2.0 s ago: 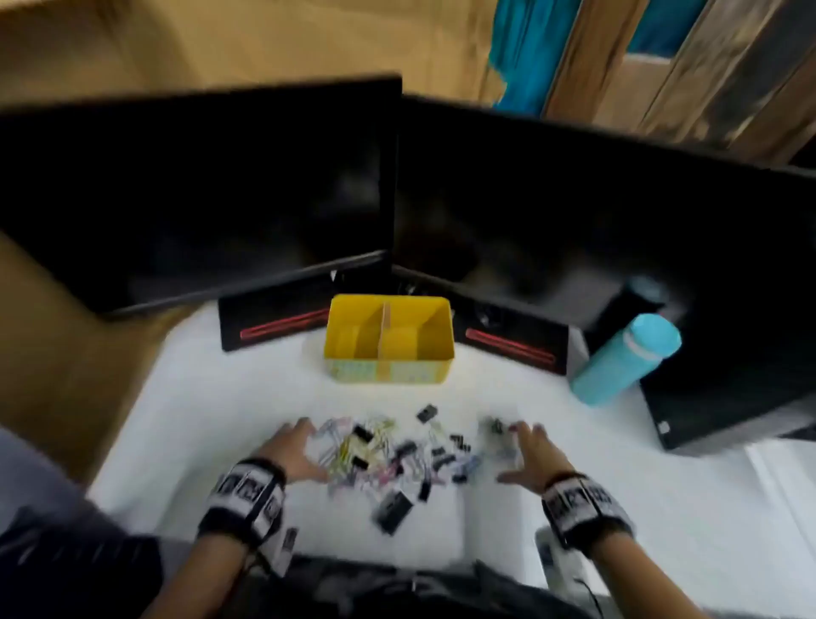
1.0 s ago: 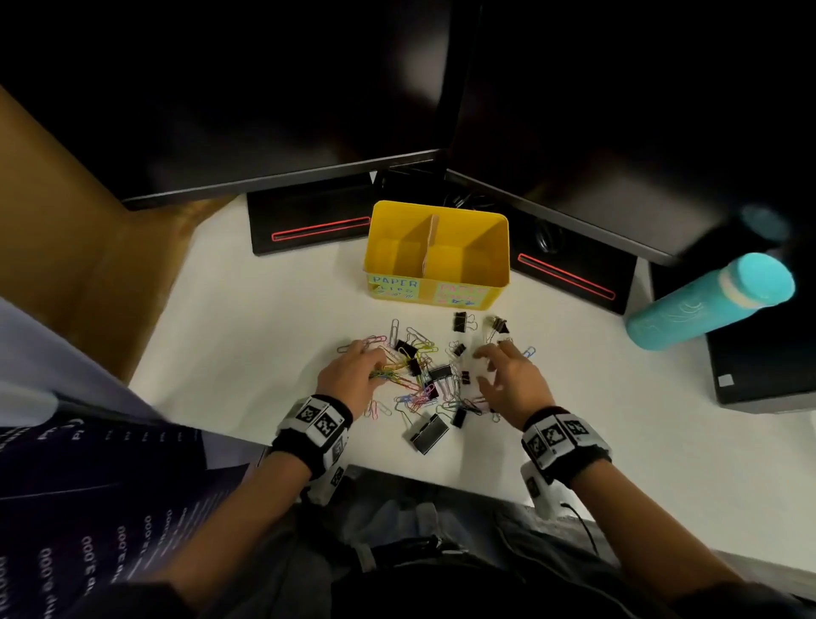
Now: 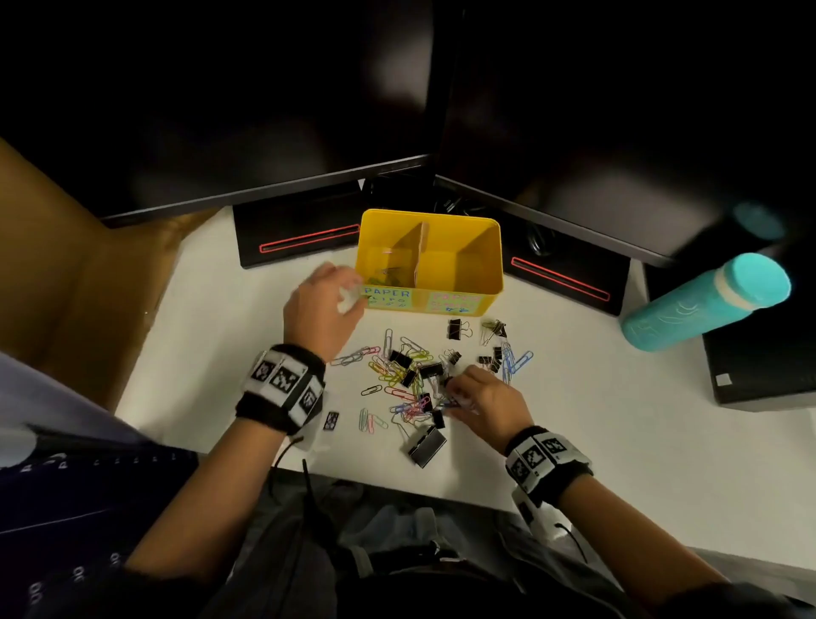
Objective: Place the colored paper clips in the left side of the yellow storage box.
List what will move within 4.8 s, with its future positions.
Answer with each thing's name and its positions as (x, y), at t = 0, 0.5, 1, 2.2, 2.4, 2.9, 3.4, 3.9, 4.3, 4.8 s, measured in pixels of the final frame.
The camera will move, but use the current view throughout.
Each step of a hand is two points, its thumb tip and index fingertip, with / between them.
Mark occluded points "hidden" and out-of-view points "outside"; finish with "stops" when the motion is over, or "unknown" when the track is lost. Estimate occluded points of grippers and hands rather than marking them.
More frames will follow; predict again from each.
bunch of colored paper clips: hidden hidden (393, 399) (413, 370) (413, 275) (386, 260) hidden hidden hidden hidden
left hand: (367, 301)/(361, 280) (381, 416)/(384, 370) (352, 391)/(359, 384) (358, 417)/(357, 360) (374, 431)/(381, 368) (395, 385)/(408, 337) (385, 372)/(417, 341) (411, 420)/(427, 368) (400, 371)/(394, 319) (411, 371)/(404, 329)
right hand: (447, 412)/(451, 393) (446, 317)/(448, 318) (393, 325)/(391, 325) (415, 355)/(413, 356) (413, 255)/(415, 254) (443, 311)/(439, 312) (427, 371)/(417, 360) (465, 383)/(456, 353) (467, 417)/(460, 368) (421, 372)/(424, 325)

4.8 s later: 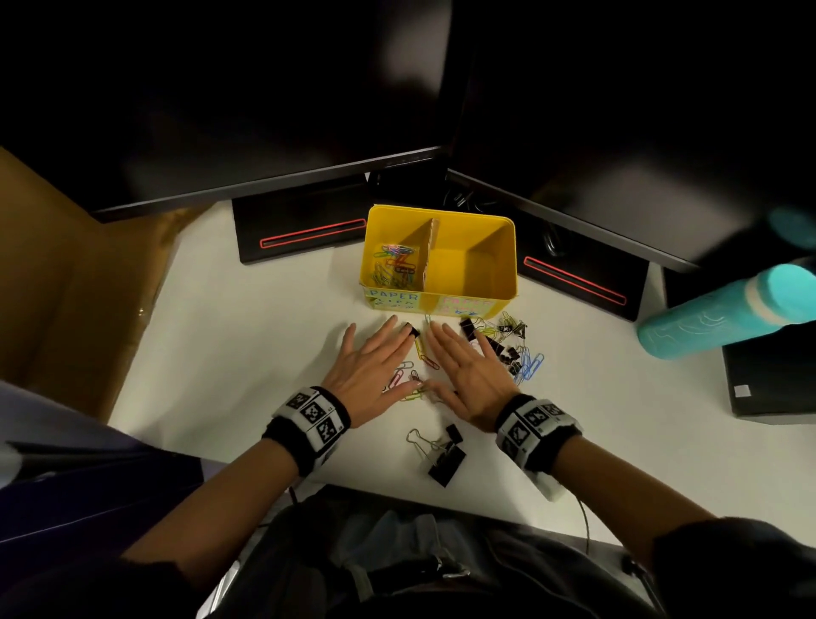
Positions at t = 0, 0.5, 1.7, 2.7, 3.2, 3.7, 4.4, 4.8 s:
bunch of yellow paper clips: hidden hidden hidden (460, 384) (410, 372) (403, 383) (407, 255) hidden
left hand: (418, 379)/(410, 333) (419, 395)/(425, 346) (383, 377)/(377, 376) (409, 441)/(402, 379) (381, 433)/(367, 385) (392, 389)/(390, 393) (417, 429)/(404, 393) (424, 424)/(415, 421)
right hand: (428, 379)/(431, 329) (452, 427)/(443, 376) (414, 382)/(417, 376) (481, 419)/(485, 391) (439, 410)/(426, 376) (405, 392)/(406, 378) (413, 258)/(415, 255) (477, 278)/(475, 266)

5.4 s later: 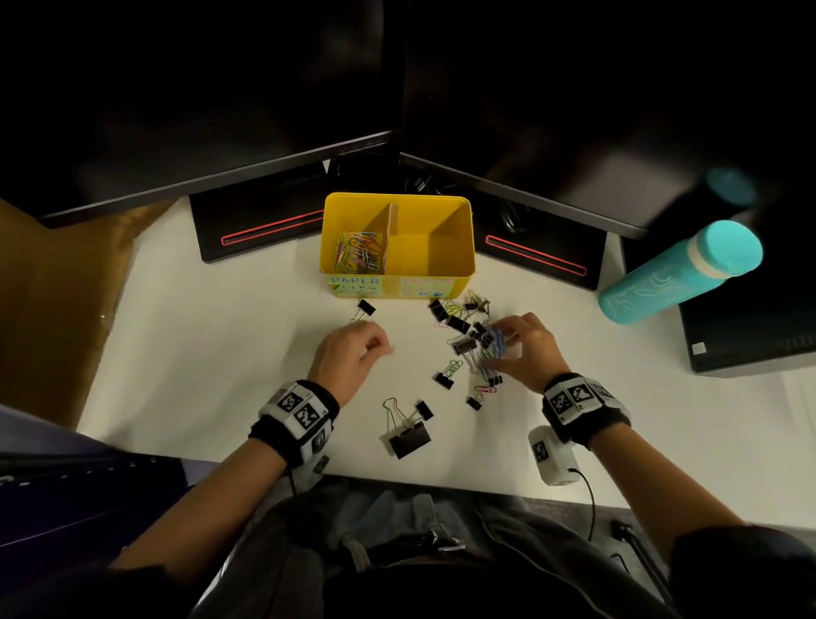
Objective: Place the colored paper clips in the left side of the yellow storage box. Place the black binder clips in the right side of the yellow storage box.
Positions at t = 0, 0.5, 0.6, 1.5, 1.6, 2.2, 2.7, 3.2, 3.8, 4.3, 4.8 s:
black binder clip: hidden hidden hidden hidden (416, 346) (346, 326) (336, 327) stops
bunch of blue paper clips: (498, 341) (471, 314) (443, 273) hidden hidden hidden hidden hidden hidden hidden hidden
left hand: (393, 351)/(385, 351) (363, 249)/(361, 240) (339, 252)/(341, 234) (444, 379)/(439, 352) (425, 381)/(419, 355) (348, 341)/(354, 326) (388, 405)/(393, 345) (433, 386)/(439, 351) (414, 408)/(409, 395) (381, 414)/(384, 393) (421, 389)/(414, 368)
right hand: (485, 362)/(496, 332) (477, 321)/(477, 316) (451, 277)/(449, 272) (482, 343)/(468, 309) (466, 349)/(459, 326) (495, 318)/(475, 294) (474, 349)/(450, 309) (484, 379)/(475, 360) (513, 400)/(502, 370) (470, 402)/(451, 382) (458, 405)/(438, 385)

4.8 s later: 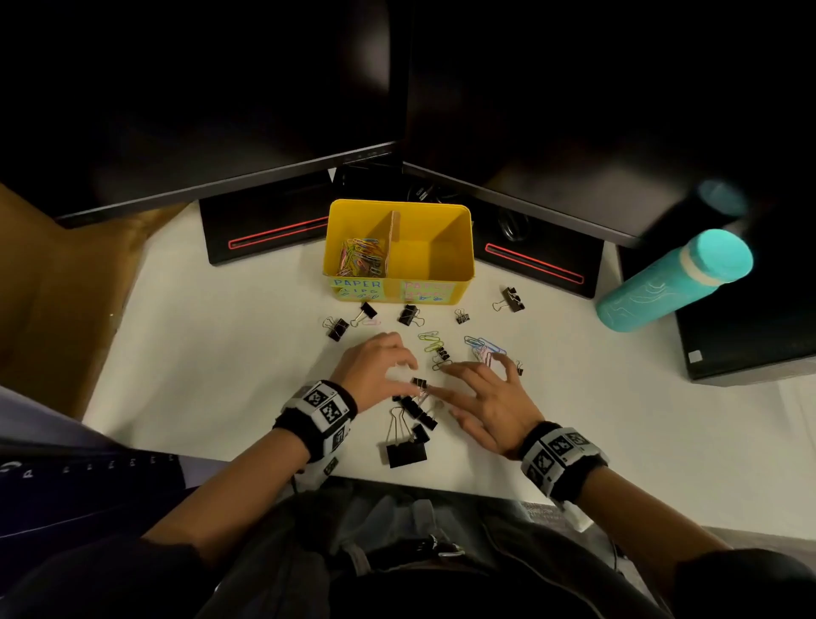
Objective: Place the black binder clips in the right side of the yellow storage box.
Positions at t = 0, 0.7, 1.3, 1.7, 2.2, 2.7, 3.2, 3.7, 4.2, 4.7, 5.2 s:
black binder clip: (369, 310) (369, 310) (369, 310) (387, 320) (384, 324) stops
bunch of colored paper clips: hidden hidden hidden hidden (425, 365) (425, 365) (424, 361) (413, 359) (358, 245) (357, 254) hidden
left hand: (420, 391)/(413, 370) (393, 399)/(380, 380) (401, 399)/(394, 348) (416, 383)/(395, 330) (359, 369)/(416, 344) (378, 383)/(377, 364) (404, 387)/(402, 365) (404, 364)/(397, 361) (361, 249)/(353, 254) (371, 366)/(372, 344) (389, 387)/(381, 384)
right hand: (456, 407)/(437, 388) (434, 398)/(419, 376) (455, 399)/(446, 361) (436, 380)/(435, 342) (492, 412)/(474, 373) (455, 381)/(440, 346) (432, 379)/(440, 343) (423, 370)/(422, 356) (413, 323)/(415, 321) (398, 264)/(386, 259) (430, 358)/(423, 348)

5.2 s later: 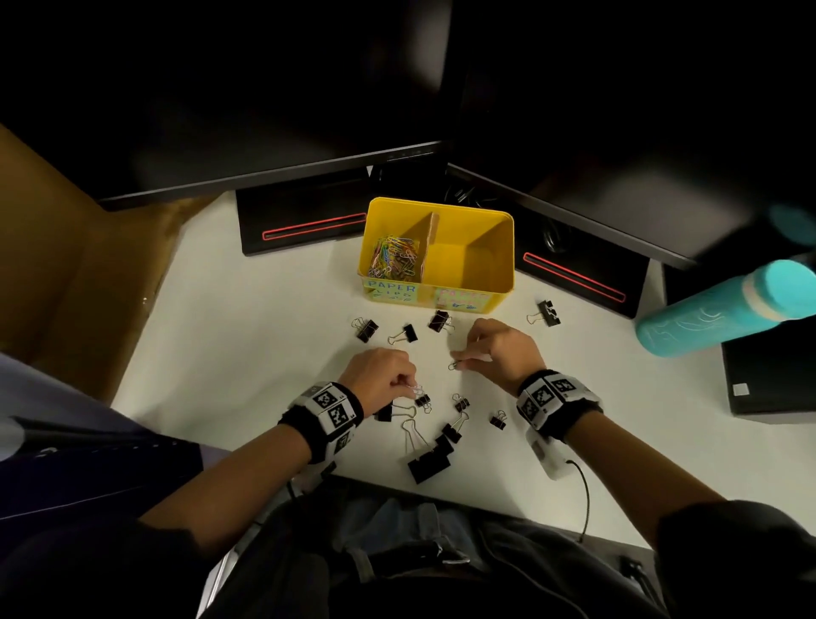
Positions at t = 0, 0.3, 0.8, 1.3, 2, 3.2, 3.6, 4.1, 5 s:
large black binder clip: (428, 465) (428, 465) (428, 465) (428, 465) (428, 465) (434, 460) (407, 391) hidden hidden
black binder clip: (367, 331) (367, 331) (367, 331) (367, 331) (367, 331) (408, 367) (406, 358) hidden hidden
black binder clip: (439, 320) (439, 320) (439, 320) (439, 320) (439, 320) (439, 320) (439, 320) (421, 329) hidden
black binder clip: (548, 313) (548, 313) (548, 313) (548, 313) (548, 313) (548, 313) (548, 313) (439, 343) hidden
left hand: (416, 394)/(408, 391) (415, 377)/(409, 374) (383, 259)/(382, 255) (419, 379)/(414, 369) (414, 376)/(408, 375) (444, 496)/(417, 354) (421, 421)/(378, 312) (422, 404)/(417, 348) (469, 271)/(476, 256)
right hand: (459, 368)/(452, 357) (464, 367)/(470, 367) (434, 269)/(434, 272) (467, 340)/(471, 336) (461, 371)/(461, 370) (508, 391)/(516, 329) (472, 420)/(482, 339) (431, 409)/(436, 332) (506, 290)/(510, 265)

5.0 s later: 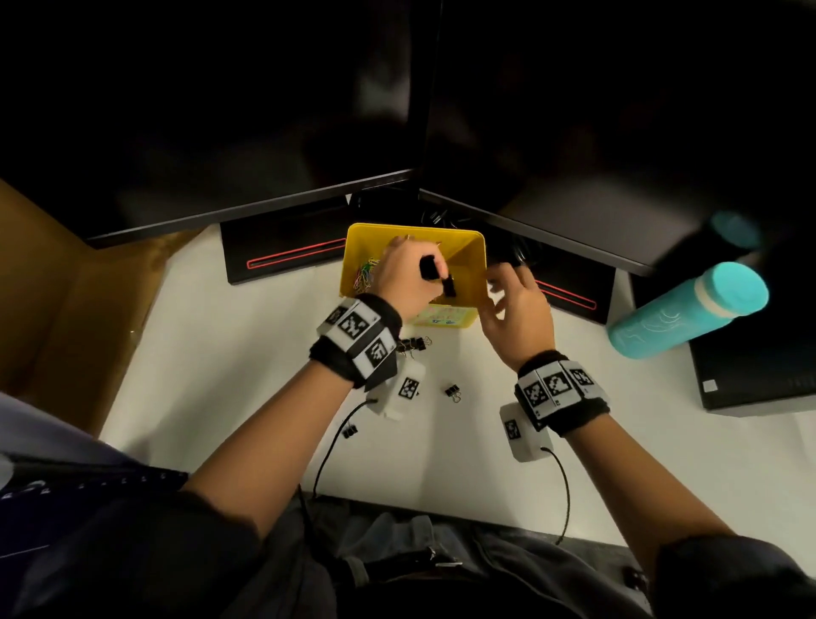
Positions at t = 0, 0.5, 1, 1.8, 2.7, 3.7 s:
left hand: (443, 287)/(448, 273) (335, 459)/(356, 391) (414, 408)/(408, 356) (379, 374)/(379, 371) (405, 389)/(386, 362) (371, 358)/(374, 341)
right hand: (480, 304)/(482, 280) (422, 417)/(412, 338) (446, 373)/(443, 372) (428, 380)/(434, 367) (441, 390)/(454, 376) (419, 381)/(418, 369)

